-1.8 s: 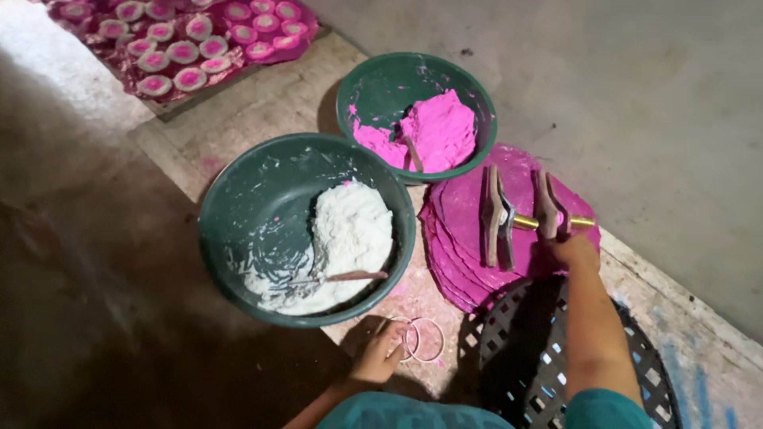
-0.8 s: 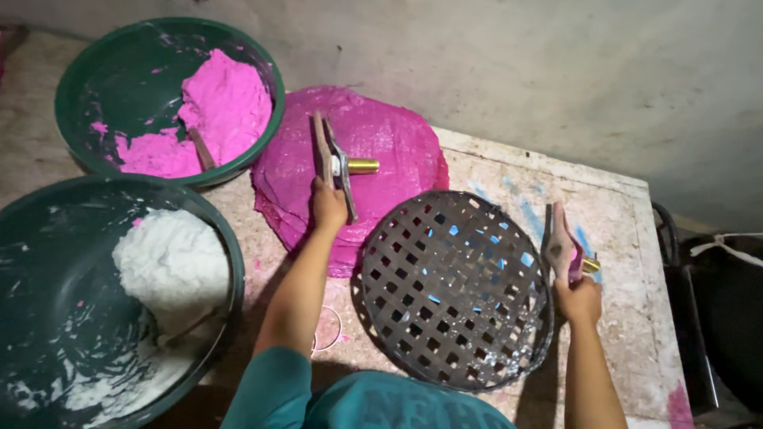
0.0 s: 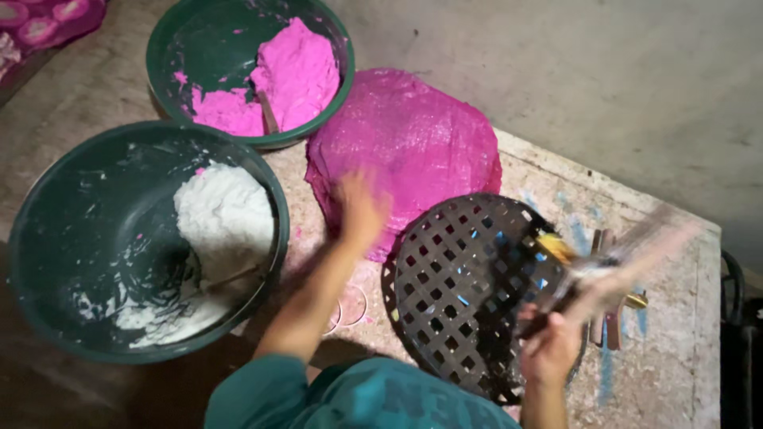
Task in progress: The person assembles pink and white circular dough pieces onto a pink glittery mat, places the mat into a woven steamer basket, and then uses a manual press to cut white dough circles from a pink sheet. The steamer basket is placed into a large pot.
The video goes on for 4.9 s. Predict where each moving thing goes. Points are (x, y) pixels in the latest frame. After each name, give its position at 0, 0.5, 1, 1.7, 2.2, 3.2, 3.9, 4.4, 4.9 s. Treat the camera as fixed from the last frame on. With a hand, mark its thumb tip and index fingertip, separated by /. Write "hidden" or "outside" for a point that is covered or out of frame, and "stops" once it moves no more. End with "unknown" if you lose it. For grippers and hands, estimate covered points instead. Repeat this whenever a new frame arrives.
wooden press with brass nozzle and white dough: (596, 276) (584, 289) (600, 296) (648, 338) (632, 354) (690, 335) (658, 342) (496, 285) (460, 264)
round glittery pink mat: (408, 149) (391, 159) (416, 136) (526, 160) (499, 279) (495, 259) stops
thin white ring mold: (349, 305) (349, 305) (349, 305) (349, 305) (349, 305) (349, 305) (330, 305) (427, 281) (438, 278)
left hand: (386, 201)/(370, 182) (354, 198)/(314, 176) (378, 138)/(366, 134) (539, 89)/(527, 47) (431, 266)/(425, 238) (376, 273)/(368, 246) (321, 289)/(320, 288) (427, 245)/(427, 228) (391, 187)/(404, 206)
right hand: (549, 313)/(559, 294) (546, 327)/(559, 301) (562, 332)/(572, 312) (593, 366)/(600, 356) (590, 381)/(592, 382) (654, 357)/(651, 340) (629, 388)/(620, 342) (538, 331)/(494, 340) (496, 275)/(492, 302)

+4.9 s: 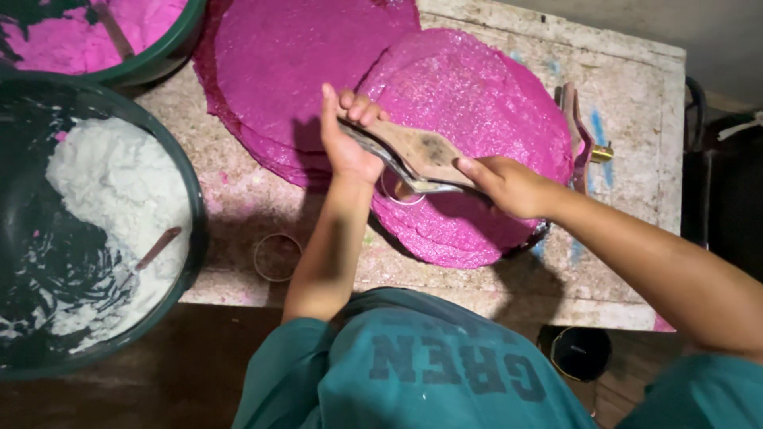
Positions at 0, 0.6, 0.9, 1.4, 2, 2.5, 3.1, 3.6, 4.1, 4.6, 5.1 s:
wooden press with brass nozzle and white dough: (417, 160) (418, 144) (413, 156) (540, 148) (473, 248) (470, 397) (352, 260) (300, 220) (254, 208) (269, 233) (227, 241)
thin white ring mold: (403, 185) (403, 185) (403, 185) (409, 180) (424, 145) stops
white dough circle: hidden (405, 183) (405, 183) (405, 183) (405, 183) (405, 183) (405, 183) (401, 200) (396, 218) (349, 259) (246, 312)
left hand: (322, 89)/(344, 109) (340, 81)/(350, 102) (340, 89)/(346, 108) (417, 205)/(392, 137) (453, 301)/(490, 228) (439, 383)/(462, 359) (346, 307)/(368, 284) (306, 266)/(311, 252) (282, 249)/(271, 230) (305, 245)/(262, 220) (215, 256)/(166, 229)
right hand: (464, 162)/(467, 194) (460, 153)/(469, 166) (452, 164)/(456, 181) (583, 182)/(554, 206) (517, 294)/(523, 262) (546, 427)/(550, 378) (465, 189)/(458, 178) (392, 206)/(391, 190) (399, 218)/(405, 199) (348, 266)/(347, 239) (265, 310)/(241, 296)

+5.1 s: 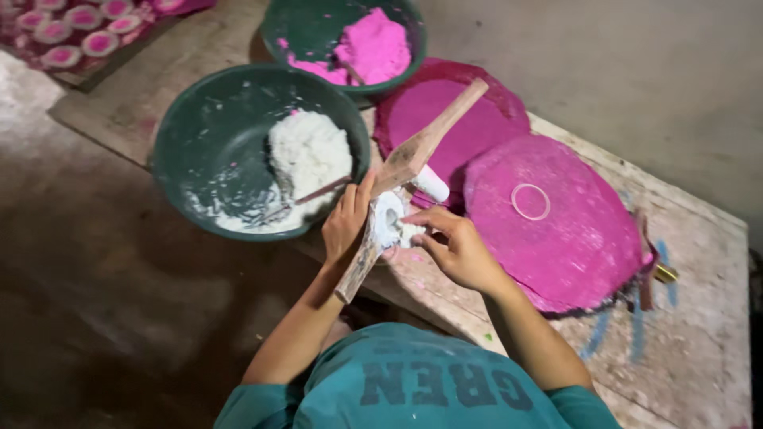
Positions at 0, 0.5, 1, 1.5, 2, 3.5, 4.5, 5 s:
wooden press with brass nozzle and white dough: (396, 194) (232, 159) (164, 157) (176, 176) (188, 191) (198, 175) (165, 155) (169, 159)
wooden-handled dough knife: (314, 195) (314, 195) (314, 195) (314, 195) (314, 195) (314, 195) (283, 213) (254, 217)
left hand: (376, 204)/(369, 167) (251, 177)/(227, 144) (185, 168)/(165, 150) (162, 173)/(173, 159) (159, 192)/(169, 179) (166, 174)/(188, 159) (188, 169)/(174, 154) (192, 174)/(173, 159)
right hand: (417, 242)/(405, 226) (279, 190)/(226, 163) (298, 145)/(287, 132) (270, 177)/(258, 142) (288, 109)/(285, 106) (269, 164)/(264, 130) (295, 212)/(297, 205) (275, 226)/(251, 218)

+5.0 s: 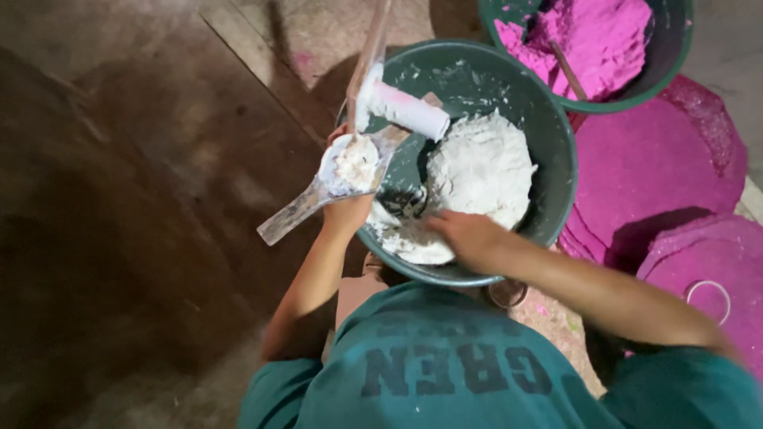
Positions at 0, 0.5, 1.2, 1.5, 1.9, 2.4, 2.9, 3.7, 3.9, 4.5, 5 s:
wooden press with brass nozzle and white dough: (361, 137) (363, 141) (369, 141) (368, 142) (368, 147) (360, 140) (405, 158) (360, 74) (372, 70) (389, 94) (411, 136)
wooden-handled dough knife: (420, 219) (410, 202) (417, 199) (419, 204) (428, 217) (430, 208) (474, 188) (408, 172) (453, 113) (447, 139) (433, 154)
left hand: (380, 161)/(365, 138) (384, 167)/(367, 139) (387, 170)/(375, 147) (386, 169)/(376, 145) (385, 169)/(377, 148) (380, 162)/(365, 138) (402, 172)/(400, 132) (376, 92)/(345, 39) (391, 100)/(357, 34) (393, 116)/(350, 38) (411, 169)/(422, 112)
right hand: (444, 241)/(418, 220) (436, 233)/(421, 219) (446, 229)/(440, 216) (444, 231)/(435, 217) (447, 225)/(448, 215) (452, 220)/(450, 209) (512, 206)/(496, 188) (444, 204)/(438, 172) (472, 169)/(470, 143) (478, 174)/(466, 154) (467, 182)/(459, 163)

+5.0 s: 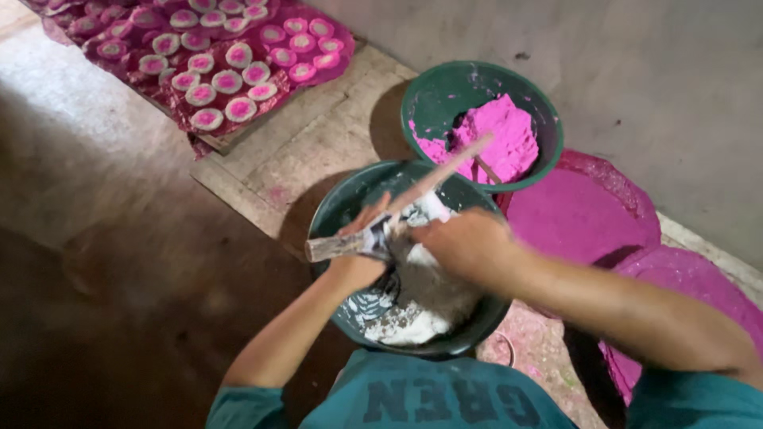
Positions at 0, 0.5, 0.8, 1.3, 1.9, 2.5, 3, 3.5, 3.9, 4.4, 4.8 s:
wooden press with brass nozzle and white dough: (387, 223) (380, 224) (366, 212) (364, 186) (341, 159) (675, 383) outside outside outside outside outside
thin white ring mold: (685, 329) (685, 329) (685, 329) (685, 329) (685, 329) (685, 329) (685, 329) (692, 326) (706, 340) (743, 355) (743, 355)
wooden-handled dough knife: (408, 234) (402, 245) (400, 239) (414, 225) (424, 285) (454, 294) (481, 303) stops
left hand: (393, 249)/(393, 203) (389, 254)/(389, 214) (372, 235)/(367, 200) (374, 215)/(360, 181) (364, 199)/(364, 190) (633, 389)/(641, 354) outside (685, 309)/(681, 289) (704, 368)/(713, 362) outside (701, 263)/(724, 263)
right hand: (438, 249)/(429, 236) (445, 263)/(444, 252) (457, 262)/(451, 249) (439, 263)/(433, 242) (458, 308)/(445, 270) outside outside outside outside outside outside

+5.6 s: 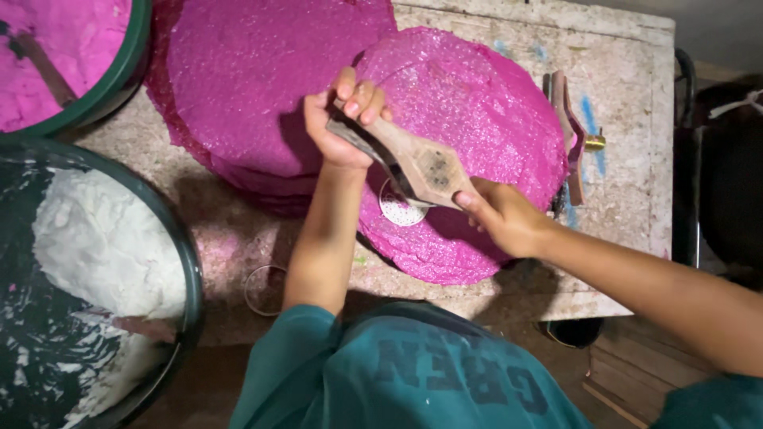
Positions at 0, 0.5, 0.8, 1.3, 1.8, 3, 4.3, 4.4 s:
wooden press with brass nozzle and white dough: (417, 167) (476, 182) (594, 182) (616, 207) (594, 195) (428, 165) (567, 189) (568, 196)
black woven steamer basket: (539, 237) (539, 237) (539, 237) (540, 233) hidden (573, 184) hidden hidden
thin white ring mold: (403, 201) (403, 201) (411, 198) (405, 136) (405, 180) (399, 189) (405, 187) (406, 187)
left hand: (324, 94)/(341, 99) (395, 138)/(414, 119) (408, 229)/(406, 156) (381, 138)/(340, 83) (395, 208)/(398, 199) (331, 92)/(355, 116) (405, 218)/(414, 212) (407, 218)/(412, 212)
right hand: (462, 193)/(458, 196) (534, 198)/(519, 228) (642, 229)/(568, 219) (650, 263)/(573, 237) (625, 251)/(554, 224) (470, 181)/(477, 207) (600, 234)/(545, 239) (598, 242)/(543, 247)

